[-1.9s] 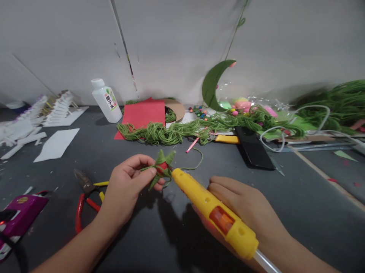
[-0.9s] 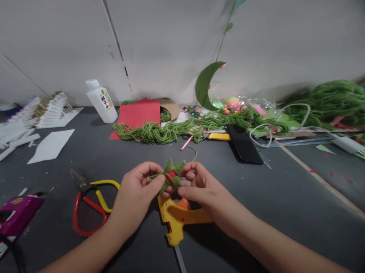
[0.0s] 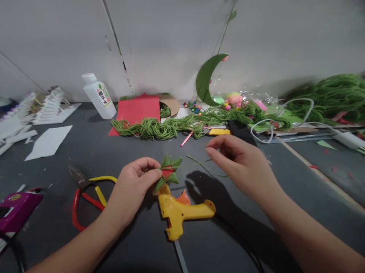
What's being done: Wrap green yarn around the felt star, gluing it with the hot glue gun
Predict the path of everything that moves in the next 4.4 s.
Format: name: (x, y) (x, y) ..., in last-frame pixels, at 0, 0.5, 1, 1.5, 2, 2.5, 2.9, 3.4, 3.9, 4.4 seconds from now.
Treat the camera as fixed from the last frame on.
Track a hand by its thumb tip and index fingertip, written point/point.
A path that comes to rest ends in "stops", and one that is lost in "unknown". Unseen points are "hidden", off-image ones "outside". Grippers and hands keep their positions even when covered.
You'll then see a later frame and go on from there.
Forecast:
red felt star wrapped in green yarn: (167, 173) (176, 181) (179, 182) (179, 185) (174, 181) stops
left hand: (162, 170)/(160, 171) (172, 183)/(171, 184) (174, 186)/(174, 188) (173, 185)/(174, 187) (168, 179)/(167, 181) (170, 183)/(170, 185) (171, 184)/(170, 186) (168, 182)/(168, 184) stops
right hand: (207, 151)/(208, 154) (183, 180)/(183, 182) (188, 181)/(187, 171) (193, 174)/(193, 162) (182, 178)/(186, 163) (184, 176)/(187, 185) (183, 176)/(186, 185) (187, 176)/(192, 186) (185, 176)/(189, 186) (192, 172)/(198, 175)

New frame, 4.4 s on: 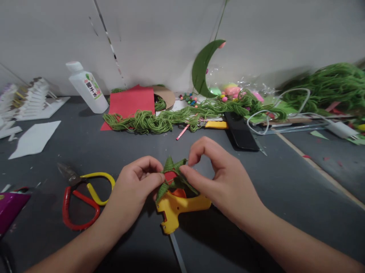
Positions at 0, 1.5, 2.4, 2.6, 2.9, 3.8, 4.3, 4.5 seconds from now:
red felt star wrapped in green yarn: (170, 177) (176, 183) (172, 186) (171, 187) (171, 192) (166, 182) stops
left hand: (164, 176)/(163, 177) (156, 158)/(158, 162) (163, 181)/(169, 184) (162, 180)/(167, 187) (169, 179)/(173, 183) (165, 179)/(168, 179) (165, 179)/(167, 182) (162, 181)/(166, 175)
right hand: (187, 165)/(192, 167) (182, 167)/(181, 169) (178, 176)/(173, 178) (178, 177)/(171, 180) (172, 174)/(168, 169) (178, 174)/(169, 177) (176, 174)/(168, 175) (178, 174)/(170, 178)

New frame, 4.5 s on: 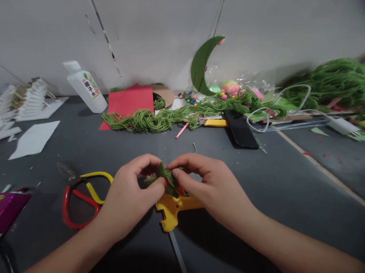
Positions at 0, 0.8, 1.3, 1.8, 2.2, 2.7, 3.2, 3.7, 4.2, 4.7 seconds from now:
red felt star wrapped in green yarn: (164, 180) (169, 187) (161, 158) (144, 143) (153, 160) (147, 144) (149, 146) stops
yellow hot glue gun: (171, 206) (171, 206) (171, 206) (163, 201) (208, 148) (199, 182) (205, 175) (200, 198) (201, 202) (202, 201)
left hand: (161, 179)/(164, 173) (163, 178)/(169, 180) (155, 155)/(153, 155) (140, 142)/(138, 142) (147, 153)/(147, 153) (143, 146)/(142, 144) (143, 150)/(140, 147) stops
right hand: (177, 172)/(168, 176) (175, 169)/(168, 164) (183, 156)/(180, 139) (185, 208)/(172, 200) (189, 162)/(188, 154) (178, 192)/(175, 188) (184, 174)/(193, 183) (176, 197)/(191, 194) (180, 195)/(195, 198) (177, 196)/(196, 198)

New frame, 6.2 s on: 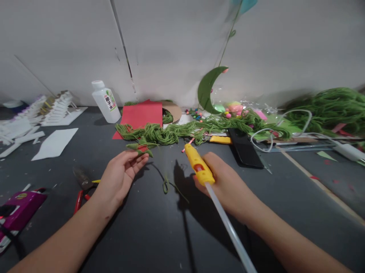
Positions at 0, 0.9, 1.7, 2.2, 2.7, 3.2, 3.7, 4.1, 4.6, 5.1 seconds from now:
red felt star wrapped in green yarn: (143, 148) (179, 188) (176, 192) (179, 195) (183, 189) (184, 188) (183, 188) (184, 188) (175, 174) (183, 189)
left hand: (139, 154)/(137, 154) (177, 187)/(177, 190) (173, 189)/(175, 192) (177, 194)/(177, 196) (183, 192)/(185, 192) (183, 191)/(187, 194) (182, 184)/(187, 192) (184, 186)/(187, 195) (169, 171)/(171, 178) (176, 185)/(184, 189)
right hand: (198, 176)/(202, 176) (190, 185)/(189, 190) (189, 189)/(191, 194) (191, 189)/(190, 190) (186, 188)/(184, 181) (185, 188)/(186, 182) (187, 190)/(184, 177) (186, 189)/(183, 174) (204, 165)/(201, 171) (189, 175)/(186, 175)

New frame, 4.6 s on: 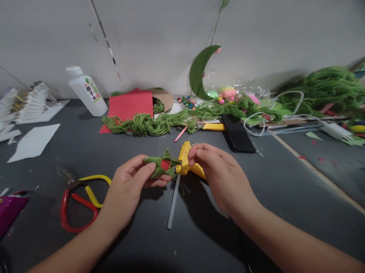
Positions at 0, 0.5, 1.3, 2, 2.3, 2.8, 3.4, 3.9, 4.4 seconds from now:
red felt star wrapped in green yarn: (164, 165) (173, 179) (167, 186) (168, 179) (165, 176) (167, 179) (165, 180) (165, 180) (167, 182)
left hand: (157, 161)/(160, 169) (165, 176)/(173, 180) (161, 183)/(167, 186) (165, 178)/(164, 178) (163, 173)/(163, 173) (167, 178)/(168, 177) (164, 175)/(162, 177) (163, 176)/(163, 178) (163, 180)/(166, 185)
right hand: (195, 153)/(191, 159) (178, 164)/(176, 165) (168, 177)/(174, 189) (179, 168)/(175, 171) (178, 171)/(174, 175) (174, 175)/(173, 181) (176, 172)/(174, 176) (178, 177)/(172, 180) (178, 177)/(171, 173)

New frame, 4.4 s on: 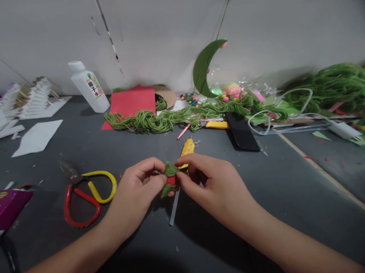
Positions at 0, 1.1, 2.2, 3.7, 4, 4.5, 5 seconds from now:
red felt star wrapped in green yarn: (171, 179) (171, 181) (162, 157) (156, 148) stops
yellow hot glue gun: (186, 151) (186, 151) (186, 151) (204, 169) (201, 174) (203, 174) (206, 172)
left hand: (167, 177)/(170, 182) (166, 176)/(171, 180) (158, 154)/(156, 157) (149, 150)/(146, 154) stops
right hand: (182, 174)/(175, 171) (184, 175)/(179, 178) (184, 179)/(172, 174) (190, 174)/(203, 185) (190, 177)/(208, 189) (190, 176)/(208, 190) (191, 175)/(209, 187)

